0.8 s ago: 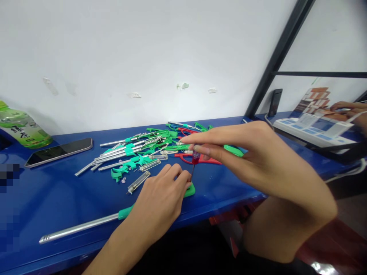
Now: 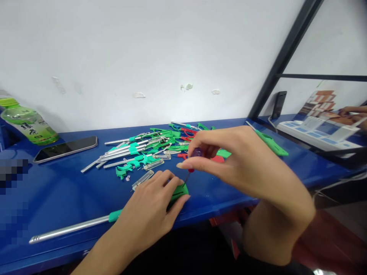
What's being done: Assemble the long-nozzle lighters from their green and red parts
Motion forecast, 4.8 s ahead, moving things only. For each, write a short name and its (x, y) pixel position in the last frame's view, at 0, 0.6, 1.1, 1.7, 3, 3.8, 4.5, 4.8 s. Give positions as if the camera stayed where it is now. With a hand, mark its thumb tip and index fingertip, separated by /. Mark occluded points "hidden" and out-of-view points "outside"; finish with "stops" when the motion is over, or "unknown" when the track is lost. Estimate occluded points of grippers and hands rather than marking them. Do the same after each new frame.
small screwdriver with purple and red handle: (192, 168) (186, 164) (182, 174) (185, 173) (189, 169) (186, 169) stops
left hand: (185, 193)/(184, 191) (180, 185)/(183, 186) (182, 185)/(184, 190) stops
right hand: (179, 162)/(191, 164) (154, 172)/(196, 169) (185, 162)/(176, 168) (177, 163)/(181, 166) (183, 162)/(179, 157) (177, 158)/(191, 162) (170, 156)/(197, 162) (175, 160)/(189, 165)

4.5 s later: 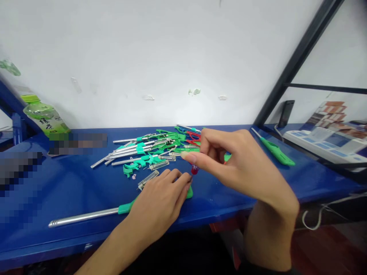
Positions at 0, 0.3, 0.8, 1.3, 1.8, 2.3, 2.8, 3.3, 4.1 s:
small screwdriver with purple and red handle: (194, 170) (195, 171) (195, 170) (196, 169) (196, 171) (199, 172) (198, 170) (209, 157) (197, 177)
assembled green long-nozzle lighter: (125, 209) (125, 208) (124, 209) (124, 209) (124, 210) (123, 210) (123, 210) (126, 212) (111, 215)
left hand: (189, 185)/(189, 188) (189, 185)/(189, 188) (189, 186)/(189, 189) (189, 185)/(189, 189) (188, 186)/(189, 189) (189, 188)/(191, 188) (188, 187)/(190, 186) (192, 190)/(190, 187) (166, 202)/(174, 192)
right hand: (181, 157)/(206, 164) (186, 161)/(198, 167) (192, 158)/(198, 161) (194, 159)/(194, 163) (195, 163)/(190, 164) (195, 167)/(198, 168) (194, 167)/(194, 161) (200, 150)/(214, 157) (206, 180)/(204, 176)

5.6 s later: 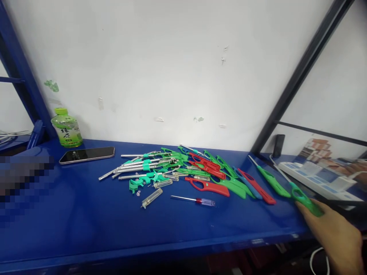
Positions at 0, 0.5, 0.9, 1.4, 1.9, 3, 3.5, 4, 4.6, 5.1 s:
assembled green long-nozzle lighter: (298, 192) (286, 193) (281, 189) stops
green lighter shell half: hidden hidden hidden hidden (194, 169) (176, 212) stops
metal nozzle tube with teal collar and wires: hidden hidden hidden hidden (136, 177) (150, 161) (134, 213) (129, 217) (128, 216) (125, 209)
right hand: (298, 200)/(302, 203) (297, 197)/(300, 195) (229, 175)/(227, 174) (197, 173)/(197, 175) (204, 169)/(197, 169) (188, 221)/(175, 221) stops

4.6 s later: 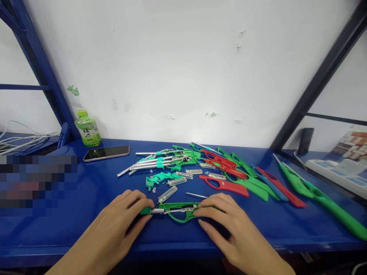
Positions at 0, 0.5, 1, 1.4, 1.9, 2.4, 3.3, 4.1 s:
metal nozzle tube with teal collar and wires: (146, 211) (143, 204) (142, 207) (144, 208) (144, 207) (143, 207) (142, 206) (157, 209)
left hand: (151, 211)/(155, 210) (151, 207)/(163, 201) (149, 211)/(163, 206) (148, 214)/(165, 205) (140, 209)/(162, 209) (144, 211)/(164, 208) (145, 213)/(161, 208) (157, 214)/(169, 199)
right hand: (203, 221)/(191, 217) (203, 221)/(193, 219) (203, 220)/(191, 216) (203, 220)/(191, 216) (204, 220)/(194, 215) (194, 202)/(189, 202) (191, 208)/(188, 201) (195, 209)/(187, 204)

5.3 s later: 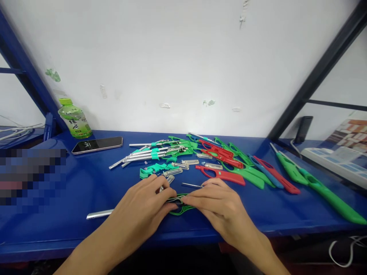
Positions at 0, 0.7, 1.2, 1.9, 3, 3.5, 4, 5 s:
metal nozzle tube with teal collar and wires: (110, 212) (108, 218) (108, 218) (130, 211) (103, 221) (103, 223) (115, 208) (110, 202)
teal plastic trigger: hidden hidden hidden (144, 176) (172, 211) (177, 208) (175, 205) (172, 205)
left hand: (172, 200)/(175, 200) (170, 193)/(170, 202) (170, 192)/(170, 202) (140, 177)/(143, 175) (173, 214)/(180, 213) (168, 212)/(175, 210) (146, 209)/(176, 198) (149, 203)/(168, 199)
right hand: (193, 201)/(180, 202) (187, 206)/(177, 200) (186, 206)/(175, 200) (187, 206)/(177, 202) (188, 205)/(179, 200) (188, 205)/(180, 198) (188, 203)/(179, 196) (188, 203)/(181, 194)

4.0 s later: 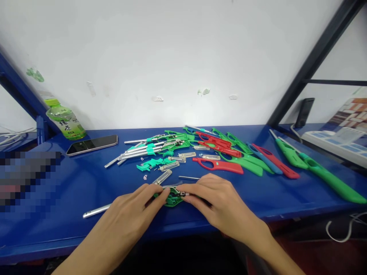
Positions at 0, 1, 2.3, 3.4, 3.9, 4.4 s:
metal nozzle tube with teal collar and wires: (108, 207) (103, 202) (112, 201) (112, 200) (113, 200) (109, 200)
left hand: (142, 205)/(172, 192) (144, 199)/(164, 194) (161, 194)/(169, 192) (163, 194)/(170, 190) (163, 195)/(172, 190) (162, 194)/(169, 191)
right hand: (184, 196)/(174, 190) (184, 196)/(177, 188) (185, 197)/(175, 190) (183, 198)/(184, 194) (185, 195)/(183, 198) (184, 194)/(181, 192)

